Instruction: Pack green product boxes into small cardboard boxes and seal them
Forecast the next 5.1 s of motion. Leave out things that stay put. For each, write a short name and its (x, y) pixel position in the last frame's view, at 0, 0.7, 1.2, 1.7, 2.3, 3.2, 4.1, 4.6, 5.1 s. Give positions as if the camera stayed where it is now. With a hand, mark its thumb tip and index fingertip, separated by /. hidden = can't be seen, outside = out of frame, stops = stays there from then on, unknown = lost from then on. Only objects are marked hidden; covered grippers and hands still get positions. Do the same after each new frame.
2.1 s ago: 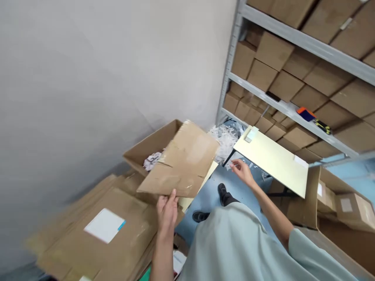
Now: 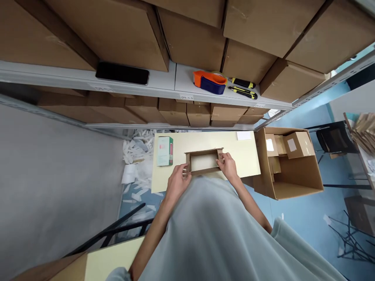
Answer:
small brown cardboard box: (204, 162) (208, 156) (207, 158) (208, 159) (210, 157) (211, 150) (215, 173) stops
orange and blue tape dispenser: (210, 82) (210, 82) (210, 82) (210, 82) (210, 82) (210, 82) (203, 82) (198, 83) (215, 131)
left hand: (189, 173)/(189, 165) (191, 165)/(192, 159) (191, 159)/(188, 160) (190, 159)/(188, 159) (194, 160)/(192, 159) (194, 150)/(193, 151) (203, 100)/(206, 89) (198, 101)/(201, 91) (210, 145)/(210, 144)
right hand: (218, 160)/(218, 155) (224, 161)/(221, 155) (223, 156)/(220, 157) (223, 156)/(220, 157) (225, 153)/(221, 153) (224, 148)/(221, 147) (211, 91)/(211, 84) (208, 94)/(205, 83) (211, 138)/(212, 135)

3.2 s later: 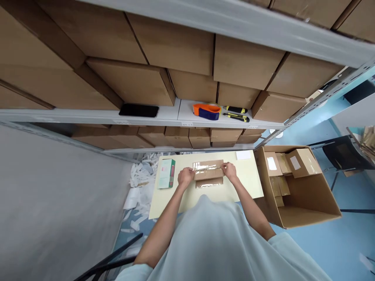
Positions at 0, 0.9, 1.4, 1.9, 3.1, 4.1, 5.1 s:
small brown cardboard box: (209, 172) (200, 194) stops
orange and blue tape dispenser: (207, 112) (200, 114) (198, 114) (211, 153) (204, 192) (219, 182) (214, 168)
left hand: (194, 172)/(194, 173) (201, 127)/(204, 118) (197, 128)/(199, 119) (206, 167)/(206, 166) (196, 184)/(197, 182) (184, 178)/(182, 180) (188, 175)/(187, 176)
right hand: (224, 168)/(221, 168) (207, 119)/(208, 114) (206, 122)/(203, 113) (207, 161)/(209, 157) (203, 205)/(204, 194) (218, 187)/(226, 189) (211, 173)/(222, 171)

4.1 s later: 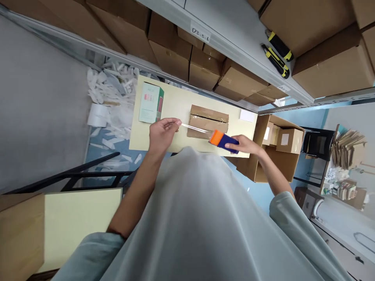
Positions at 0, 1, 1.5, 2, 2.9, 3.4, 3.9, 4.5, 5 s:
small brown cardboard box: (208, 122) (208, 122) (203, 126) (208, 132) (216, 125) (218, 125) (216, 126) (216, 130) (216, 130)
orange and blue tape dispenser: (224, 141) (218, 122) (217, 124) (217, 128) (233, 128) (242, 131) (242, 113) (242, 77) (239, 19)
left hand: (182, 122)/(178, 123) (181, 118)/(179, 118) (190, 118)/(183, 112) (207, 140)/(199, 108) (206, 132)/(197, 108) (212, 133)/(196, 108) (212, 135)/(198, 108) (233, 123)/(240, 91) (236, 91)/(233, 50)
right hand: (224, 147)/(229, 150) (215, 128)/(225, 128) (212, 132)/(223, 130) (210, 134)/(221, 132) (228, 134)/(233, 134) (237, 135)/(244, 134) unknown

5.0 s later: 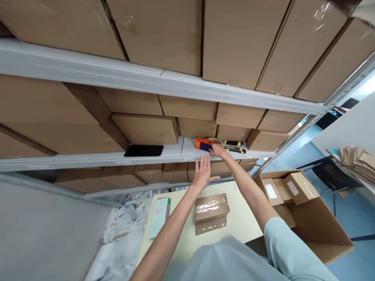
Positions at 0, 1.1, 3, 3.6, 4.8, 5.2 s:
small brown cardboard box: (212, 212) (217, 205) (209, 215) (202, 227) outside outside
left hand: (220, 174)/(209, 156) (205, 209)/(202, 215) unknown
right hand: (210, 148)/(209, 145) (223, 200)/(225, 196) (227, 217)/(225, 218) (218, 240)/(212, 223) outside outside

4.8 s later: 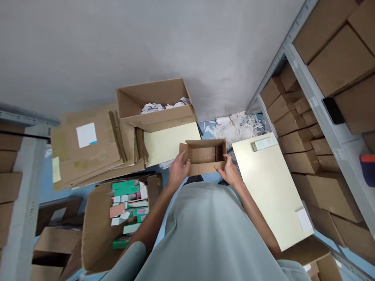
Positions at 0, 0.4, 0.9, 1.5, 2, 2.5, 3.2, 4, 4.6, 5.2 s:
small brown cardboard box: (203, 155) (171, 143) (162, 136) (162, 135) (162, 135) (162, 135) (161, 135) (157, 136) (157, 136) (155, 138)
crumpled white paper wad: hidden hidden hidden hidden (184, 106) (167, 96) (175, 130) (156, 130) stops
left hand: (187, 160)/(187, 150) (153, 150)/(150, 140) (137, 138)/(137, 130) (141, 107)/(146, 104) (142, 109)/(147, 108) (142, 107)/(146, 107) (148, 138)/(155, 136) (144, 143)/(150, 139) (143, 146)/(150, 141) (146, 147)/(153, 141)
right hand: (217, 167)/(223, 156) (180, 152)/(188, 140) (171, 134)/(176, 128) (174, 102)/(176, 99) (179, 113)/(183, 112) (163, 102)/(166, 98) (168, 137)/(171, 132) (139, 116)/(139, 115) (151, 119)/(152, 119) (141, 119)/(139, 118)

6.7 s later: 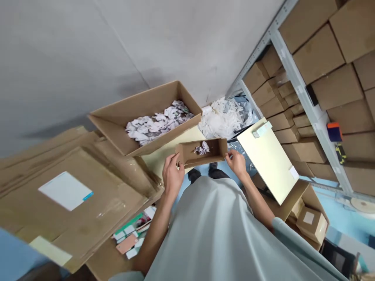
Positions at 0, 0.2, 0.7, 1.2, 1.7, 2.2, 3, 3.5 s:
small brown cardboard box: (202, 151) (224, 151) (281, 160) (281, 155) (282, 151) (282, 151) (276, 156) (269, 155)
green product box: (262, 130) (262, 130) (262, 130) (262, 130) (262, 130) (266, 129) (279, 152) (272, 152)
left hand: (179, 162)/(180, 153) (202, 156)/(205, 147) (263, 155)/(266, 150) (267, 148)/(271, 145) (264, 137)/(261, 128) (266, 135)/(262, 133) (273, 152)/(274, 146) (266, 148)/(270, 146)
right hand: (226, 154)/(226, 157) (244, 158)/(243, 162) (288, 173)/(285, 176) (283, 169)/(281, 170) (291, 165)/(288, 167) (296, 165)/(291, 167) (287, 163)/(286, 158) (276, 162)/(278, 155)

